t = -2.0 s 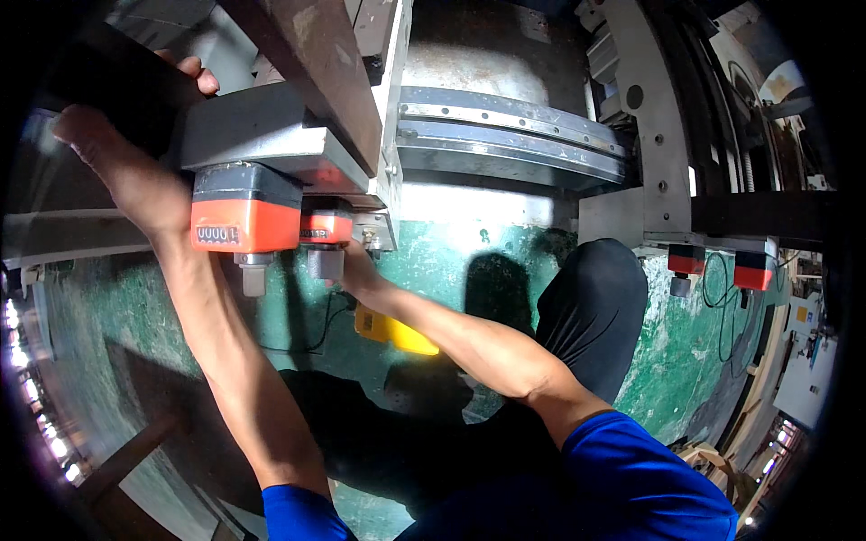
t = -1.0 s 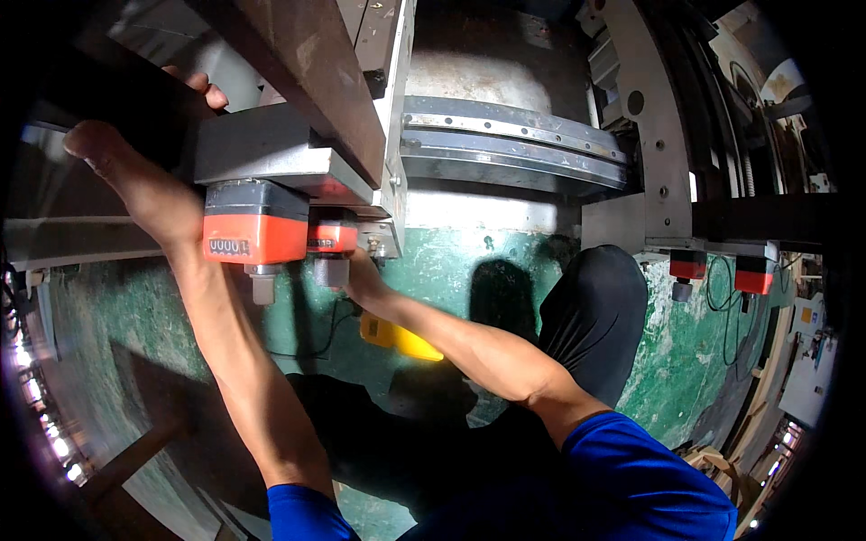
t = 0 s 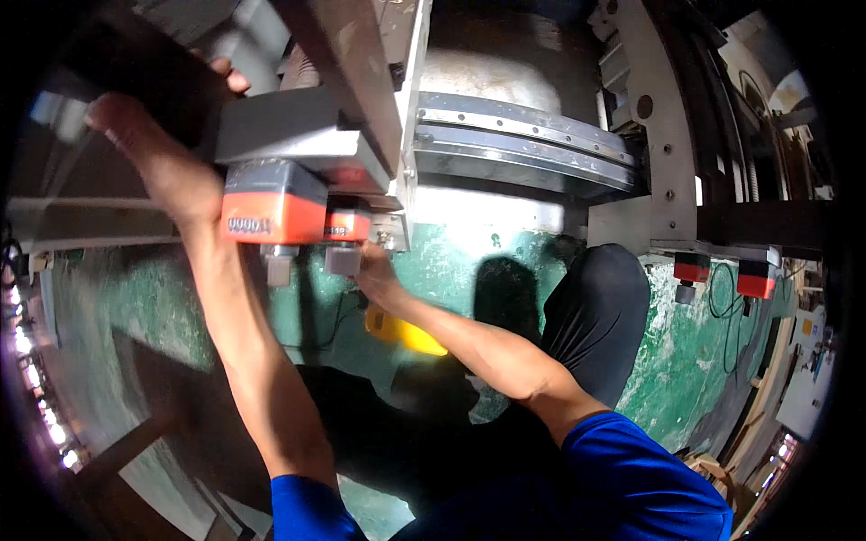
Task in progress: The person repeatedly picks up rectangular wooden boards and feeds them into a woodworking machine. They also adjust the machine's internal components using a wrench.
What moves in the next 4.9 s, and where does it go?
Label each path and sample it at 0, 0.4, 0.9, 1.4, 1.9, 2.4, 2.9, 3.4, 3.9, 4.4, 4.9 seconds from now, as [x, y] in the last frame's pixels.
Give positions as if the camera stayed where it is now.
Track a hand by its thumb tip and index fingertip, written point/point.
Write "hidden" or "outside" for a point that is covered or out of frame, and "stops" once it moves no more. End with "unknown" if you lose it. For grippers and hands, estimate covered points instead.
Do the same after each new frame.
left hand: [88, 136]/[191, 52] [254, 208]/[278, 179] [370, 254]/[339, 245] [357, 250]/[350, 246] [342, 252]/[360, 238] [366, 254]/[335, 245] [366, 255]/[332, 242] [317, 255]/[367, 249] [319, 253]/[369, 248] [324, 255]/[360, 250] [323, 256]/[362, 249]
right hand: [349, 244]/[348, 254] [362, 324]/[377, 316] [411, 351]/[416, 345] [405, 334]/[403, 330] [409, 335]/[408, 330] [407, 337]/[406, 335] [401, 338]/[402, 336] [409, 334]/[409, 333] [404, 338]/[405, 337] [405, 339]/[401, 334] [410, 335]/[404, 330]

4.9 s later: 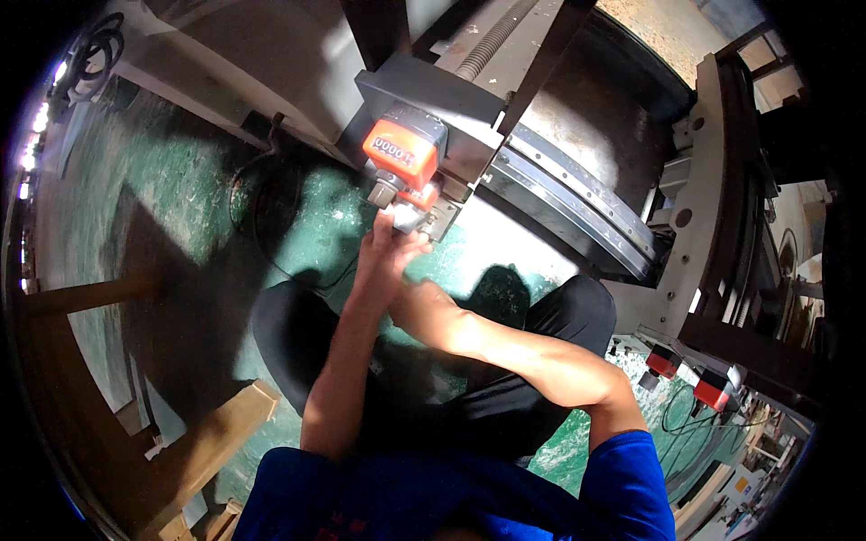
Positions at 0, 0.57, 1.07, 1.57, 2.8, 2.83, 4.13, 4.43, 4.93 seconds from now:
silver square adjustment knob: [405, 216] [381, 233] hidden hidden hidden hidden hidden hidden hidden
left hand: [380, 208]/[410, 220] [412, 247]/[406, 236] [416, 421]/[413, 407] [311, 472]/[307, 444] outside outside outside unknown
right hand: [412, 310]/[407, 305] [404, 291]/[400, 281] [419, 439]/[423, 432] unknown

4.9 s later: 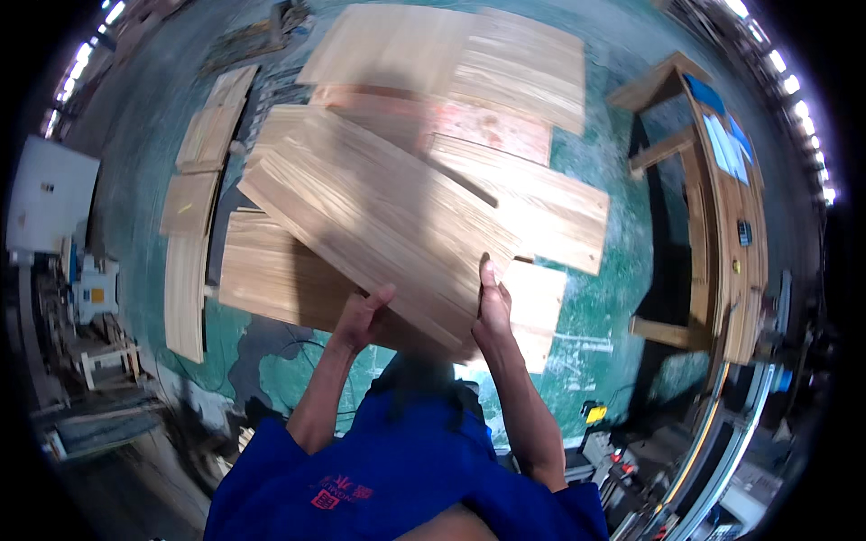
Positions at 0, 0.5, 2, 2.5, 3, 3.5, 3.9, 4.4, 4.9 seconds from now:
rectangular wooden board: [382, 227] [649, 470] [655, 514] [662, 515] [657, 517] [660, 516] [661, 517] [658, 517] [651, 529]
left hand: [390, 290]/[392, 271] [581, 351]/[587, 342] [661, 472]/[659, 471] [663, 483]/[662, 484] [660, 483]/[653, 480] [661, 480]/[654, 477] [664, 482]/[657, 479] [665, 476]/[657, 477] [660, 491]/[667, 483]
right hand: [491, 264]/[480, 262] [610, 499]/[610, 489] [577, 525]/[569, 514] [581, 528]/[570, 518] [580, 529]/[570, 520] [587, 531]/[575, 524] [585, 532]/[577, 522] [587, 528]/[579, 519] [586, 526]/[572, 520]

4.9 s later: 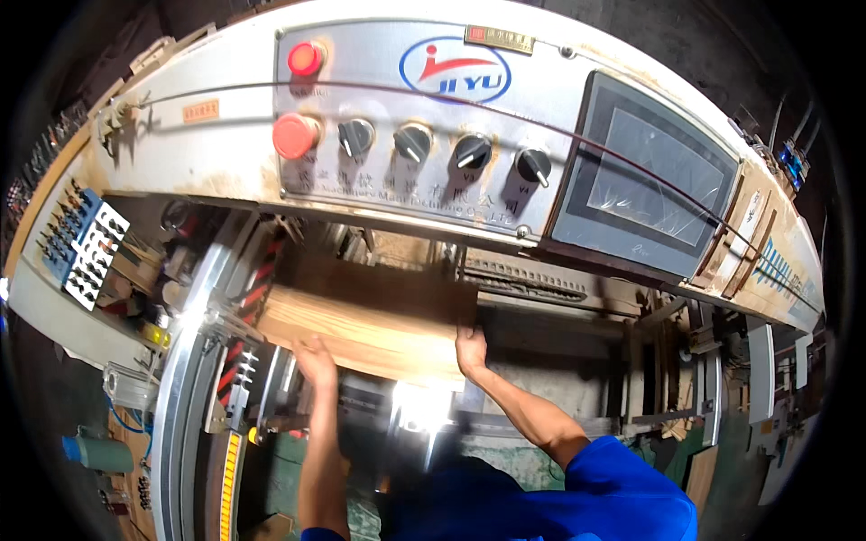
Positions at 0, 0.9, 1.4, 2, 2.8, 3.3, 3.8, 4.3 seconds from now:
rectangular wooden board: [371, 322] [398, 327] [377, 317] [379, 303] [378, 306] [373, 291] [370, 278] [374, 277]
left hand: [315, 335]/[297, 335] [345, 181]/[327, 159] [340, 477]/[336, 470] outside outside outside outside outside
right hand: [460, 320]/[470, 327] [463, 313]/[466, 323] [461, 313]/[466, 319] [462, 306]/[474, 316] [459, 308]/[467, 320] [462, 301]/[476, 301] stops

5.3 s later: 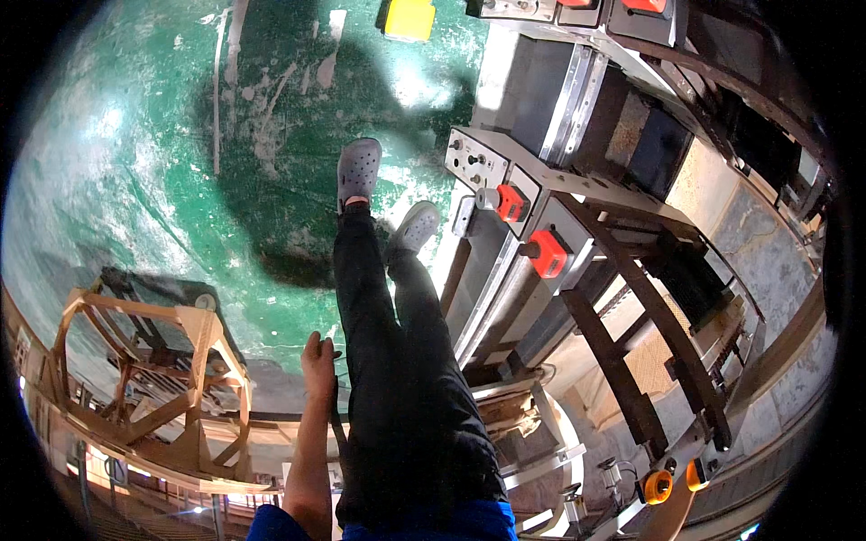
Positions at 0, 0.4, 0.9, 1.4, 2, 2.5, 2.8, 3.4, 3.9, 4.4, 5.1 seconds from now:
rectangular wooden board: [765, 372] [788, 328] [670, 331] [695, 444] [701, 409] [702, 358] [759, 346] [778, 308] [780, 306] [774, 300] [780, 308]
left hand: [329, 340]/[320, 331] [292, 330]/[284, 317] outside/[668, 455] [604, 522]/[608, 493] outside/[552, 539] [776, 348]/[770, 311] [804, 307]/[791, 289] [820, 244]/[805, 223] [819, 253]/[806, 232] [810, 243]/[797, 237] [307, 372]/[291, 366]
right hand: [735, 389]/[727, 376] [717, 413]/[711, 393] [688, 432]/[685, 414] [707, 427]/[714, 424] [596, 467]/[586, 453] [630, 452]/[620, 430] [684, 419]/[673, 399] [722, 385]/[705, 371] [719, 381]/[707, 370] [726, 385]/[715, 373] [736, 387]/[725, 365]

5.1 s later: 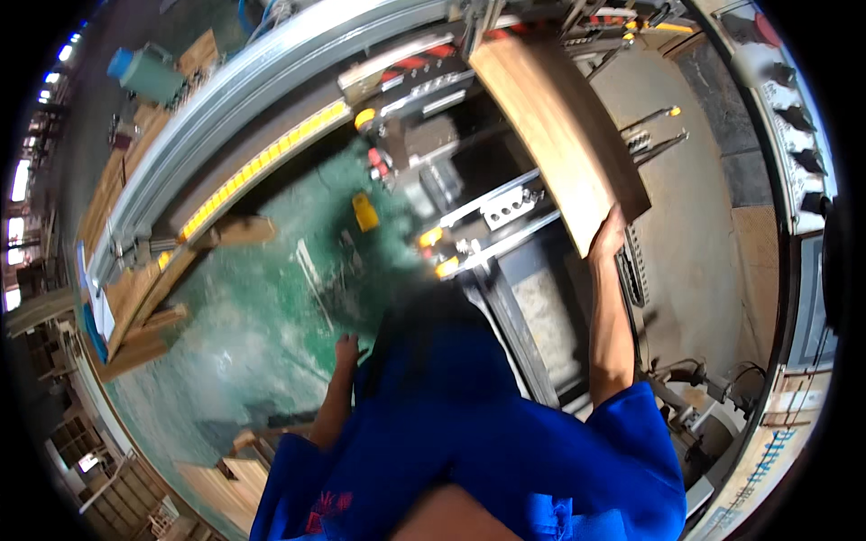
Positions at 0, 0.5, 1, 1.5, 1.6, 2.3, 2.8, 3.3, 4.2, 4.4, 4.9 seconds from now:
rectangular wooden board: [562, 135] [563, 123] [572, 131] [574, 134] [579, 141] [572, 131] [571, 127] [560, 234] [284, 444] [272, 534] outside
left hand: [361, 345]/[353, 341] [349, 371]/[350, 374] [388, 391]/[388, 399] [394, 387]/[393, 394] [396, 388]/[393, 392] [406, 402]/[409, 407] [408, 419]/[411, 423] [406, 440]/[411, 439] [348, 487]/[353, 486] [320, 533]/[318, 527] outside
right hand: [617, 202]/[611, 205] [615, 196]/[607, 210] [614, 201]/[607, 204] [618, 199]/[608, 203] [618, 200]/[609, 203] [619, 200]/[610, 197] [613, 195]/[602, 189] [603, 301]/[601, 283] [268, 452]/[260, 442] outside outside

